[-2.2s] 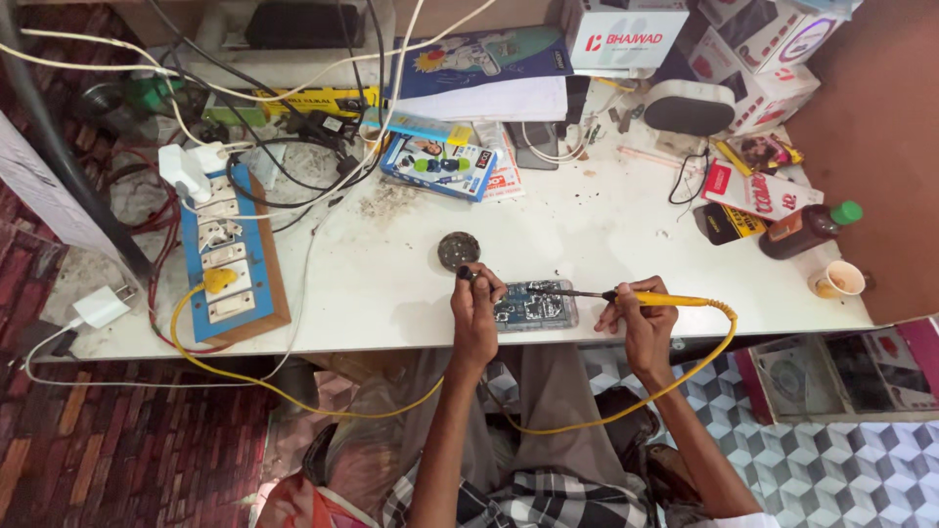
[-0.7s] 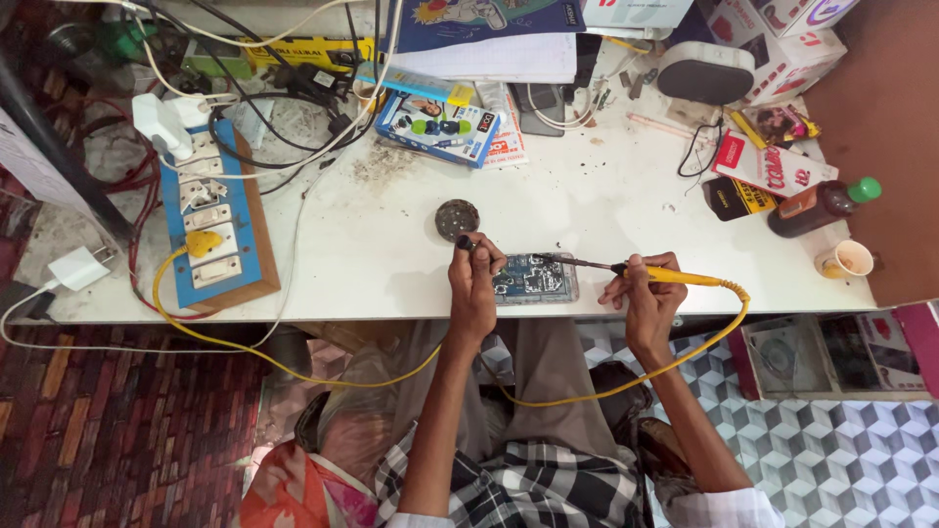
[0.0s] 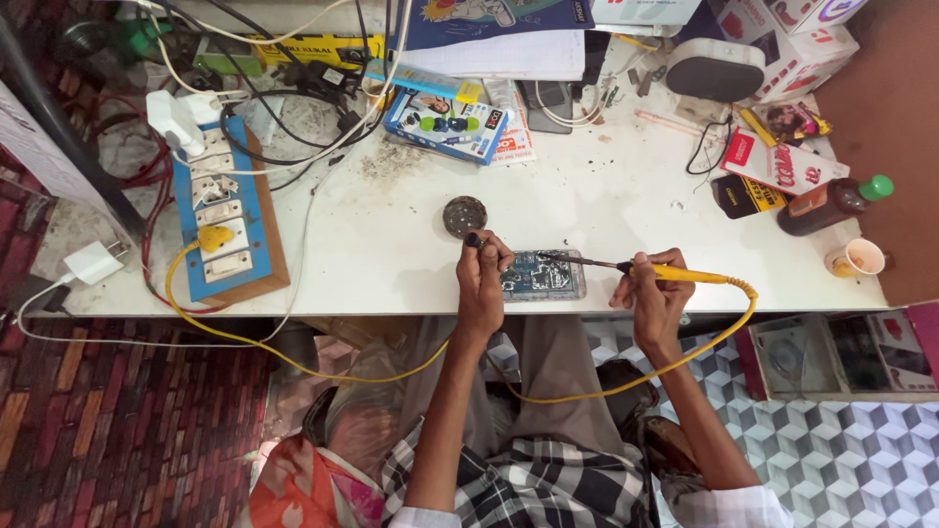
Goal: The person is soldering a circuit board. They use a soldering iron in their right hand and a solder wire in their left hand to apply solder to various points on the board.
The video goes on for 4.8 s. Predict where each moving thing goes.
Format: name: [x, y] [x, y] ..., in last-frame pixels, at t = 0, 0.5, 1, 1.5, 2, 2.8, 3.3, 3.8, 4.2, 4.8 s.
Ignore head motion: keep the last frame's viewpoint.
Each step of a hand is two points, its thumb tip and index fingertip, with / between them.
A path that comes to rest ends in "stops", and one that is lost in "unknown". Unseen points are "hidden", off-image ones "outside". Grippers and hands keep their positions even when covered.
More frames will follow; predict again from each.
right hand: [642, 254]/[643, 267] [648, 251]/[644, 264] [648, 251]/[644, 262] [645, 250]/[637, 259] [635, 256]/[634, 263] [635, 255]/[635, 261] [634, 254]/[633, 262] [640, 255]/[633, 260] [631, 253]/[625, 250] [645, 242]/[636, 257]

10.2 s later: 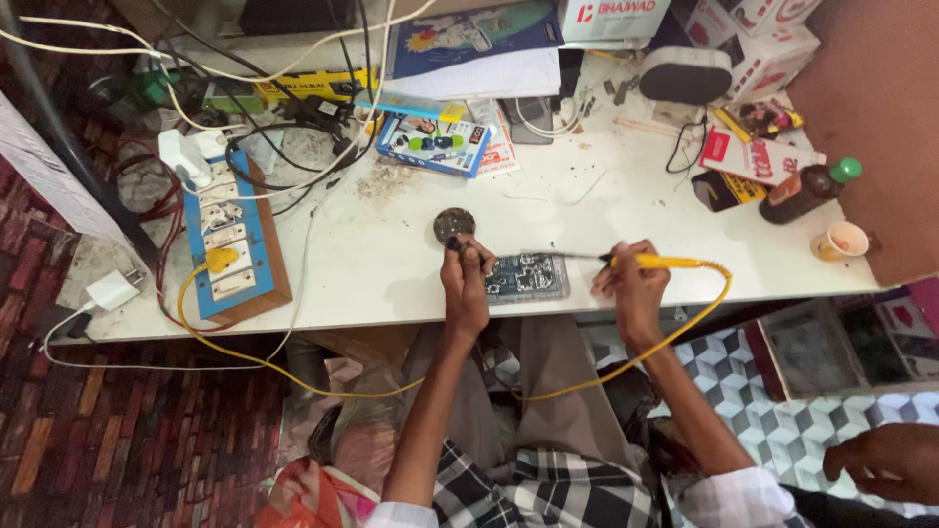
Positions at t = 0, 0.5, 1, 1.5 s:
yellow soldering iron: [635, 261] [640, 301] [626, 307] [628, 262]
small black-handled tool: [455, 245] [458, 260] [449, 263] [445, 267]
right hand: [622, 245]/[619, 261] [623, 284]/[618, 297] [646, 286]/[618, 307] [617, 244]/[611, 257]

